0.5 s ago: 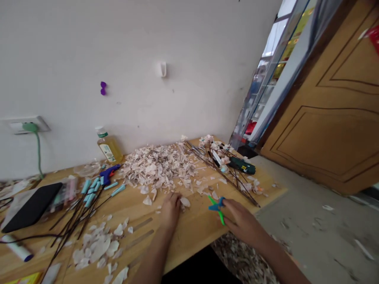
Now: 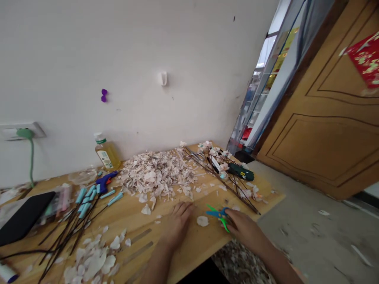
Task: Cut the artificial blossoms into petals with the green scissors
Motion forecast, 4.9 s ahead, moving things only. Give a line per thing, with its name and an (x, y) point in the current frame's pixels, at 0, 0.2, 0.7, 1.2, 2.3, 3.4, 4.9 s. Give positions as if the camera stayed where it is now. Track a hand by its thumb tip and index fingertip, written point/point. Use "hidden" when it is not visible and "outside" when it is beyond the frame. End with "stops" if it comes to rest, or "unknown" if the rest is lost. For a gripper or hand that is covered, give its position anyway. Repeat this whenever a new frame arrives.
green and blue scissors: (220, 215) (236, 213) (210, 195) (196, 198) (190, 202) (195, 199) (179, 209)
pale pink artificial blossom: (203, 221) (203, 221) (188, 211) (175, 202) (183, 206) (187, 203) (164, 201)
left hand: (188, 217)/(198, 207) (198, 225)/(207, 216) (190, 214)/(195, 210) (173, 202)/(173, 196) (185, 209)/(181, 197) (185, 207)/(186, 206) (170, 202)/(167, 200)
right hand: (227, 223)/(222, 217) (238, 222)/(235, 215) (203, 201)/(203, 198) (192, 203)/(191, 200) (188, 207)/(187, 207) (191, 202)/(190, 202) (183, 220)/(184, 212)

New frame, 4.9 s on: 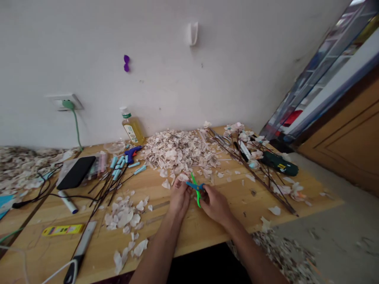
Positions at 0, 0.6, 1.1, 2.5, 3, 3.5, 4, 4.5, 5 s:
left hand: (189, 180)/(185, 177) (193, 183)/(192, 182) (192, 182)/(191, 182) (193, 182)/(192, 182) (190, 181)/(189, 181) (194, 182)/(191, 182) (194, 182)/(192, 183) (193, 181)/(192, 181) (190, 181)/(185, 178)

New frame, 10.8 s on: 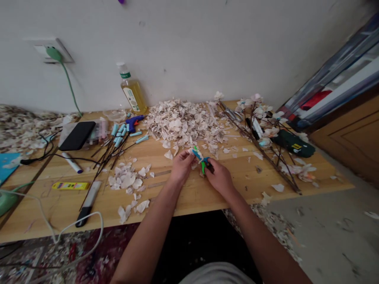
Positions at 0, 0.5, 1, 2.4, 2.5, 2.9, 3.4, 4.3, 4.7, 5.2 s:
green and blue scissors: (202, 159) (202, 160) (202, 159) (222, 161) (205, 173) (241, 180) (209, 166) (215, 171) (219, 172) (210, 167)
pale pink artificial blossom: (193, 151) (193, 151) (194, 152) (194, 154) (194, 155) (193, 156) (199, 159) (204, 162) (206, 166) hidden
left hand: (196, 153)/(195, 153) (195, 152)/(195, 153) (193, 151)/(194, 152) (193, 153)/(193, 153) (193, 154)/(193, 155) (196, 154)/(194, 157) (204, 160)/(204, 160) (204, 165)/(207, 164) (207, 165)/(207, 166) (135, 183)/(136, 176)
right hand: (205, 168)/(203, 163) (205, 168)/(204, 162) (206, 167)/(204, 162) (214, 166)/(212, 158) (203, 179)/(198, 167) (241, 192)/(238, 181) (211, 177)/(213, 173) (217, 181)/(219, 179) (225, 179)/(226, 181) (214, 176)/(209, 161)

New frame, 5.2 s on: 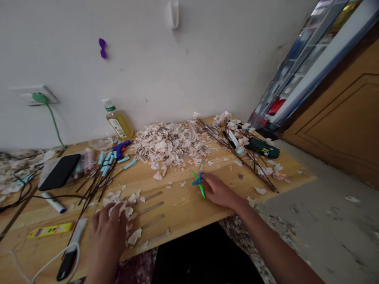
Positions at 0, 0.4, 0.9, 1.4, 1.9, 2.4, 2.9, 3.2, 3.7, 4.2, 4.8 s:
green and blue scissors: (198, 181) (219, 196) (251, 217) (198, 174) (194, 173) (189, 178) stops
pale pink artificial blossom: (158, 176) (158, 176) (175, 179) (178, 174) (180, 169) stops
left hand: (126, 211)/(127, 204) (158, 201)/(156, 189) (174, 181)/(176, 174) unknown

